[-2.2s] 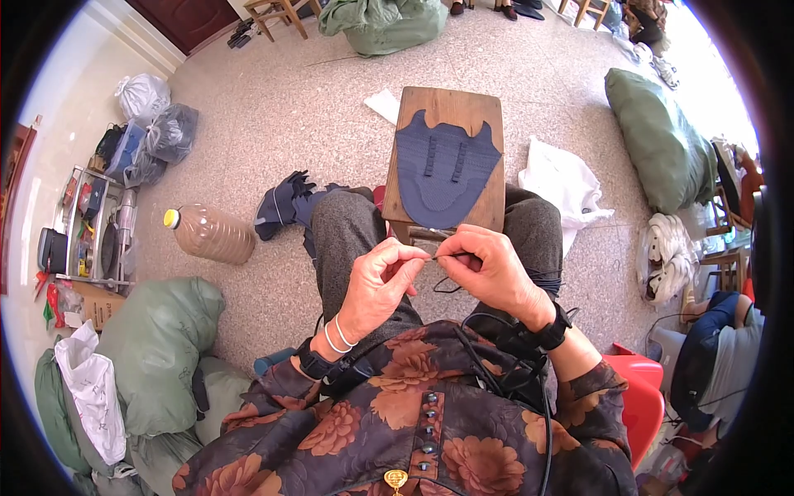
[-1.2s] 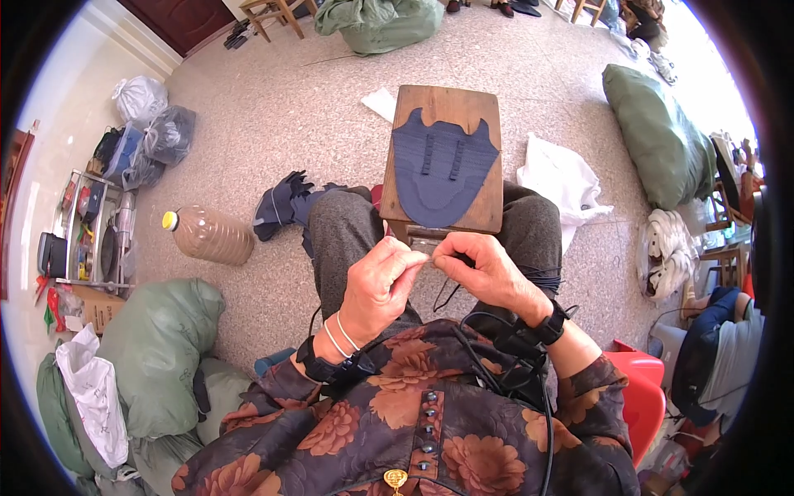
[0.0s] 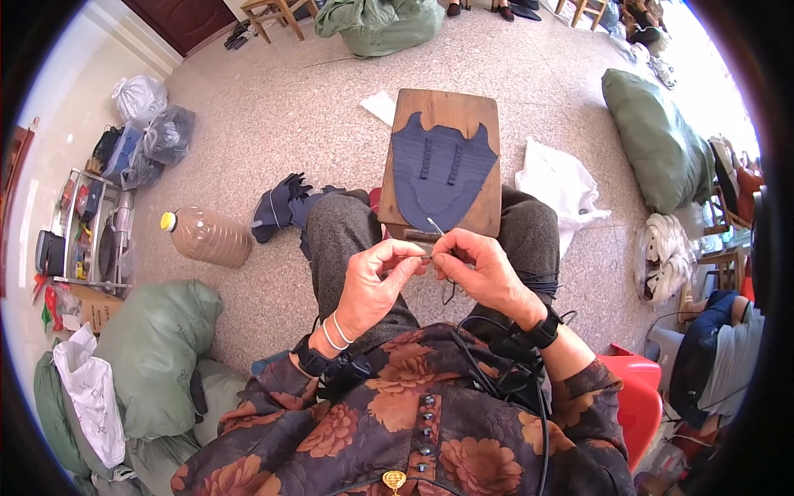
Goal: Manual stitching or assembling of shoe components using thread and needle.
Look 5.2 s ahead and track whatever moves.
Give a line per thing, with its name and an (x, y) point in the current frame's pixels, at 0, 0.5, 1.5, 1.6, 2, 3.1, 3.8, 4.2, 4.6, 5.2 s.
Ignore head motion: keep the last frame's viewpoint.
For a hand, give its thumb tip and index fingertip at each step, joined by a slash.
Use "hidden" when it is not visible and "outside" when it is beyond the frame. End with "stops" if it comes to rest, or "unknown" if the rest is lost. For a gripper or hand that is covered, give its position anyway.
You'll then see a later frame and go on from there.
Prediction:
black cord with needle tips: (444, 267) (430, 262) (437, 257) (438, 260) (435, 261) (437, 183) (453, 202) (452, 208) stops
left hand: (416, 261)/(420, 254) (407, 242)/(419, 245) (411, 236)/(422, 240) (412, 235)/(423, 238) (416, 237)/(426, 239) (363, 112)/(367, 117) (439, 179)/(436, 179) (443, 180)/(440, 178) (439, 176)/(438, 172) (434, 166)/(430, 163)
right hand: (436, 258)/(437, 260) (434, 256)/(435, 260) (436, 250)/(435, 251) (436, 249)/(436, 251) (435, 247)/(434, 250) (527, 147)/(521, 153) (476, 189)/(479, 189) (473, 182)/(475, 184) (473, 183)/(475, 184) (461, 178)/(464, 177)

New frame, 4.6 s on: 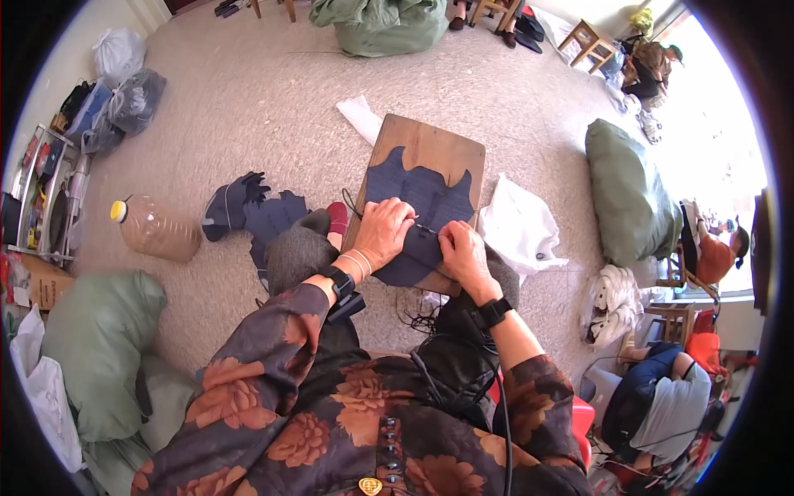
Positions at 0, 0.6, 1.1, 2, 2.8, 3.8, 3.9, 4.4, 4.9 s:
black cord with needle tips: (418, 258) (413, 257) (409, 259) (410, 262) (426, 267) (417, 253) (415, 252) (417, 243) (409, 230)
left hand: (411, 222)/(410, 218) (408, 212)/(404, 208) (409, 247)/(410, 239) (410, 251)/(411, 242) (411, 253)/(416, 243) (386, 212)/(382, 210) (384, 215)/(381, 212) (387, 214)/(382, 212) (386, 217)/(390, 217)
right hand: (444, 234)/(446, 236) (432, 227)/(436, 226) (424, 224)/(422, 216) (425, 223)/(422, 216) (437, 214)/(432, 212) (437, 211)/(432, 209) (437, 211)/(430, 208) (429, 211)/(423, 213) (411, 228)/(412, 216)

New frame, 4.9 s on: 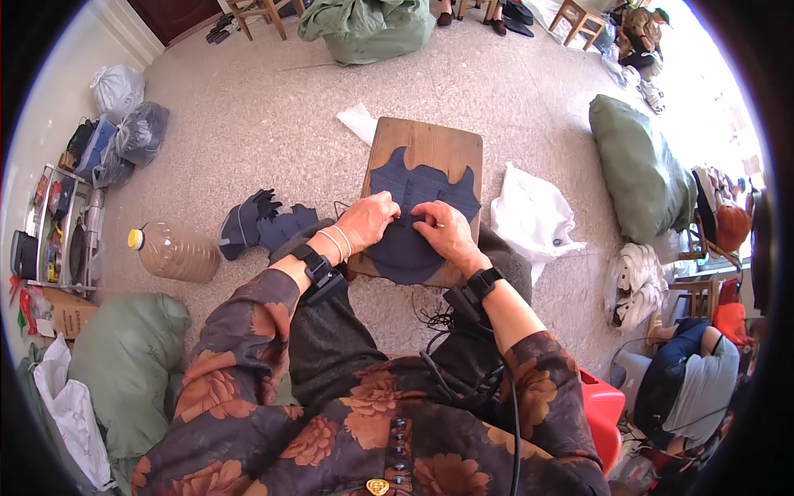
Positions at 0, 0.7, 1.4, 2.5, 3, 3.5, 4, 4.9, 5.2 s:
black cord with needle tips: (416, 229) (406, 222) (406, 219) (411, 214) (397, 217) (402, 217) (421, 210) (413, 200) (416, 202)
left hand: (391, 219)/(395, 218) (390, 215)/(386, 212) (389, 215)/(386, 214) (394, 220)/(393, 213) (356, 250)/(348, 239) (370, 210)/(370, 205) (414, 217)/(412, 203) (411, 203)/(411, 200) (413, 203)/(411, 201)
right hand: (417, 227)/(417, 215) (418, 226)/(422, 215) (421, 226)/(420, 215) (438, 196)/(445, 201) (435, 202)/(431, 199) (428, 200)/(429, 201) (436, 195)/(431, 203) (422, 212)/(422, 207) (417, 211)/(423, 211)

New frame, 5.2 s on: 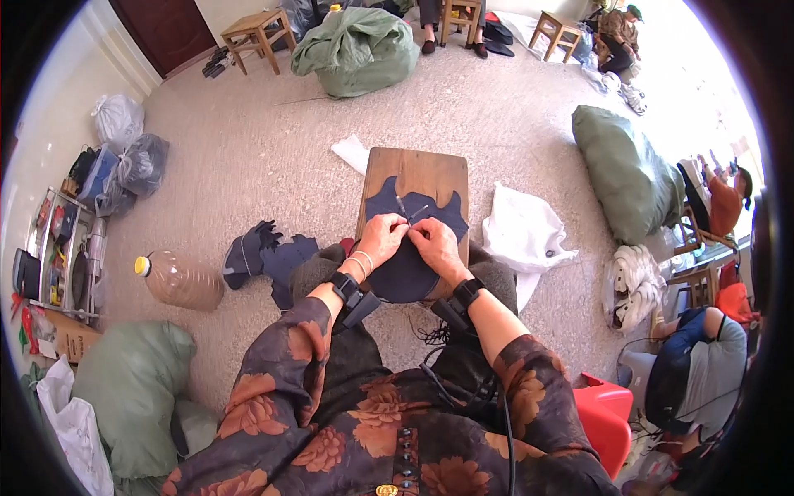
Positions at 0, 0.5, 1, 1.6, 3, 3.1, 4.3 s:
black cord with needle tips: (408, 223) (412, 222) (410, 225) (396, 235) (461, 211) (484, 209) (446, 221)
left hand: (406, 224)/(403, 223) (408, 223)/(404, 224) (407, 226)/(404, 226) (368, 290)/(373, 286) (407, 258)/(392, 224) stops
right hand: (410, 231)/(415, 232) (413, 231)/(415, 232) (413, 222)/(415, 222) (419, 220)/(423, 224) (520, 176)/(520, 185) (555, 177)/(554, 183) (487, 196)/(479, 199)

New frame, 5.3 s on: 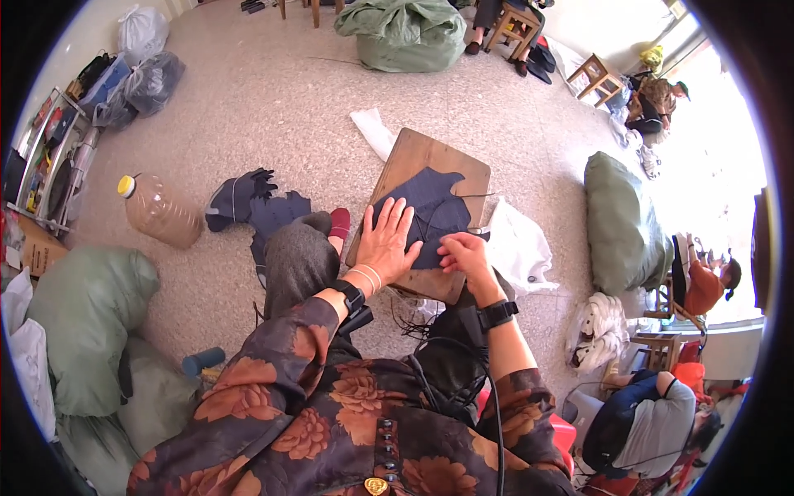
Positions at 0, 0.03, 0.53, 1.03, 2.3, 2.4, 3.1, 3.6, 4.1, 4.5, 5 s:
navy fabric shoe upper: (422, 219) (422, 219) (422, 219) (422, 219) (414, 231) (415, 230) (413, 230) (414, 228) (414, 231) (421, 238) (409, 229)
black cord with needle tips: (444, 208) (444, 208) (442, 207) (448, 219) (457, 225) (458, 225) (450, 218) (450, 204) (450, 196) (456, 192) (426, 206)
right hand: (447, 237)/(442, 240) (442, 237)/(439, 238) (429, 228)/(434, 233) (436, 232)/(436, 232) (443, 242)/(441, 232) (443, 241)/(440, 232) (438, 244)/(436, 233) (437, 248)/(436, 234) (435, 249)/(434, 236) (407, 229)/(414, 213) (421, 212)/(418, 215)

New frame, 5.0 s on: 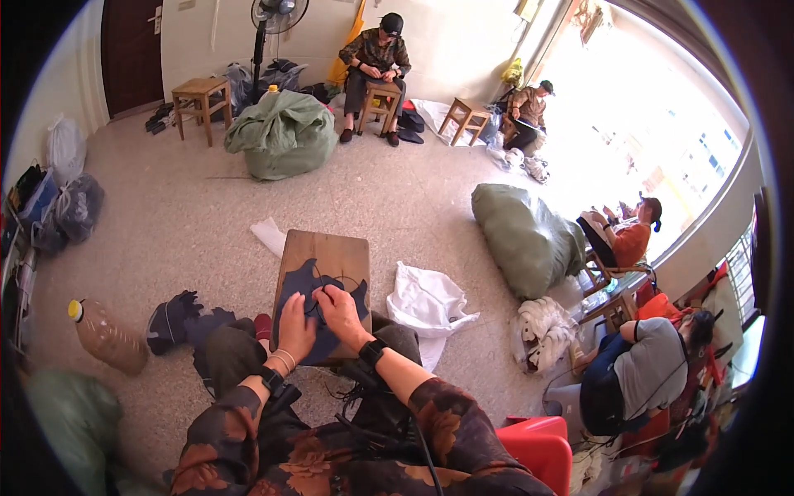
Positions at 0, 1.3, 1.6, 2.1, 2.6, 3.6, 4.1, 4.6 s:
black cord with needle tips: (323, 285) (341, 276) (340, 279) (333, 287) (317, 279) (321, 290) stops
left hand: (314, 315)/(301, 295) (327, 332)/(304, 301) (319, 326)/(303, 300) (308, 327)/(300, 307) (305, 324)/(298, 307) (306, 320)/(302, 310) (312, 328)/(307, 309) (317, 339)/(315, 322)
right hand: (319, 291)/(319, 295) (362, 236)/(351, 234) (361, 236)/(353, 233) (346, 254)/(341, 255) (324, 297)/(321, 289) (329, 299)/(329, 293) (326, 316)/(332, 315) (324, 316)/(331, 315)

